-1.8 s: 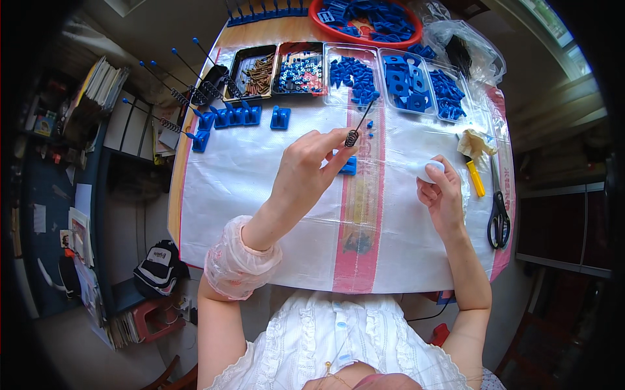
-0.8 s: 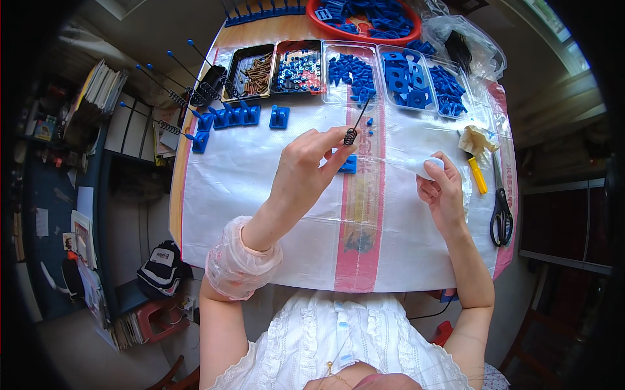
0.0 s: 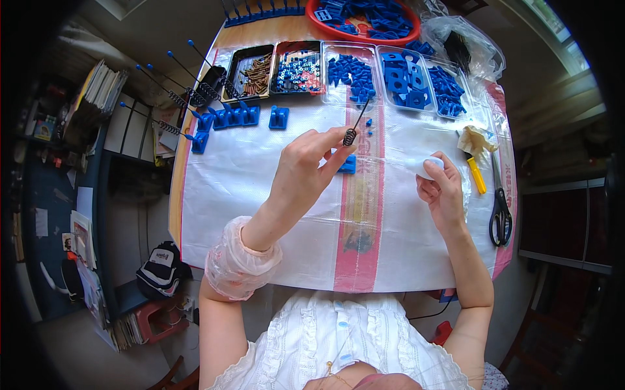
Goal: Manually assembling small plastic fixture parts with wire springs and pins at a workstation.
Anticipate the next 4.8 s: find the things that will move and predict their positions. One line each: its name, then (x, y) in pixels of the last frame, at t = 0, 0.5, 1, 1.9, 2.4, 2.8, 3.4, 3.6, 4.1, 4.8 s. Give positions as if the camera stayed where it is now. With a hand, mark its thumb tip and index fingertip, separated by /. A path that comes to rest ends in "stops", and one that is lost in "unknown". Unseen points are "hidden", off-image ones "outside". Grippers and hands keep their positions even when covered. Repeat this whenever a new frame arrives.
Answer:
small translucent glue bottle: (431, 168) (430, 167) (430, 167) (429, 167) (436, 165) (494, 151) (459, 131) (447, 129) (428, 136) (428, 140)
right hand: (427, 161)/(428, 164) (426, 162)/(427, 163) (427, 161)/(428, 163) (426, 162)/(427, 164) (436, 159)/(433, 160) (499, 155)/(494, 142) (451, 136)/(454, 125) (438, 135)/(444, 125) (421, 143)/(433, 136) (438, 167)/(444, 158)

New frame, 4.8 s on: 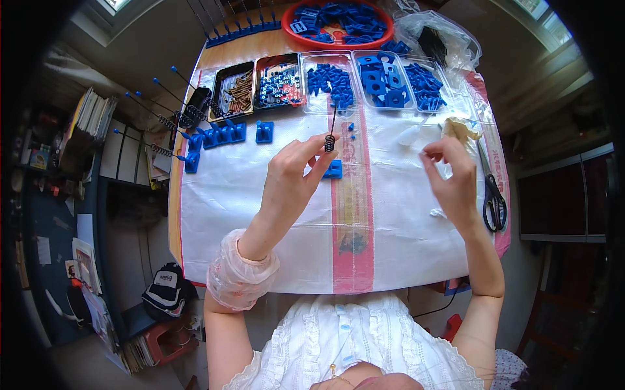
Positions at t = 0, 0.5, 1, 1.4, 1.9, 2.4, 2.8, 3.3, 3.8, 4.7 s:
black coiled wire antenna with blue tip: (330, 141) (333, 141) (333, 143) (333, 142) (337, 142) (339, 141) (345, 143) (365, 150) stops
left hand: (333, 154)/(335, 137) (332, 156)/(334, 137) (333, 160)/(331, 144) (332, 160)/(328, 144) (336, 160)/(330, 142) (310, 181)/(308, 151) (330, 182)/(328, 163) (337, 179)/(324, 173) stops
right hand: (421, 161)/(426, 151) (334, 156)/(339, 139) (330, 156)/(333, 136) (330, 156)/(328, 139) (333, 158)/(331, 144) (336, 162)/(330, 151) (341, 164)/(337, 156) (351, 169)/(346, 160) stops

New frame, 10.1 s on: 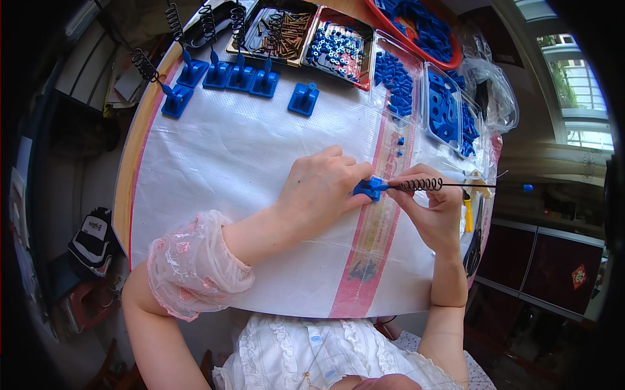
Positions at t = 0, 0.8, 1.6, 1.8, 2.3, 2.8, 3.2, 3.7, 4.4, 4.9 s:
black coiled wire antenna with blue tip: (427, 184) (420, 179) (413, 173) (414, 175) (438, 181) (457, 207) (456, 204) (450, 217) stops
blue plastic base with pivot stem: (369, 188) (368, 187) (365, 186) (366, 188) (376, 192) (380, 211) stops
left hand: (369, 197)/(360, 182) (369, 198)/(360, 183) (365, 198)/(367, 176) (366, 198)/(370, 177) (379, 204)/(385, 186) (381, 223)/(389, 206) (383, 227)/(394, 208) (381, 220)/(387, 213) (386, 222)/(387, 213) (381, 227)/(391, 210)
right hand: (392, 193)/(391, 182) (389, 191)/(390, 182) (388, 190)/(391, 179) (389, 191)/(391, 180) (404, 197)/(404, 187) (411, 217)/(413, 208) (410, 216)/(413, 207) (403, 220)/(406, 211) stops

